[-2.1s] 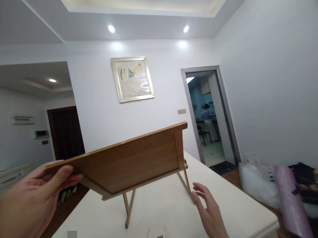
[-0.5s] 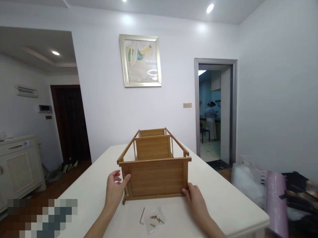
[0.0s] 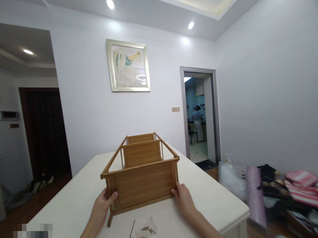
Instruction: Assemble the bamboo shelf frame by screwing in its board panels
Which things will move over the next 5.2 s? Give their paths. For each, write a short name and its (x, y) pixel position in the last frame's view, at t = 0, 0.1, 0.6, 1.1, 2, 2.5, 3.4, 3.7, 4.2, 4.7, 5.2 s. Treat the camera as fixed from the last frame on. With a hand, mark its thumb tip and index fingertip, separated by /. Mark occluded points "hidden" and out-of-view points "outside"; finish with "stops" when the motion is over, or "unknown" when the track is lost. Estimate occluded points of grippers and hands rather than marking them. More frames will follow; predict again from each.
left hand: (116, 190)/(114, 183) (116, 191)/(114, 184) (117, 197)/(117, 189) (118, 204)/(120, 192) (119, 207)/(119, 195) (117, 208)/(116, 196) (118, 202)/(116, 195) stops
right hand: (176, 189)/(174, 190) (175, 189)/(174, 190) (174, 187)/(174, 189) (173, 187)/(173, 186) (177, 196)/(174, 184) (172, 199)/(172, 189) (170, 195)/(172, 190) (170, 196)/(172, 190) (171, 192)/(174, 189) stops

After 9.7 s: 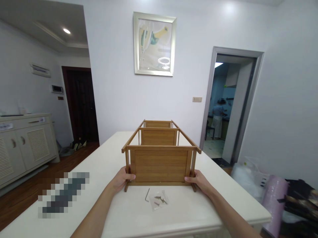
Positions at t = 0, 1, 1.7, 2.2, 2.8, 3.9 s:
left hand: (136, 177)/(138, 168) (137, 177)/(139, 168) (133, 166)/(136, 165) (135, 171)/(136, 168) stops
right hand: (185, 178)/(183, 175) (187, 180)/(186, 174) (186, 179)/(184, 175) (185, 179)/(184, 175) (185, 179)/(184, 175) (168, 201)/(164, 202)

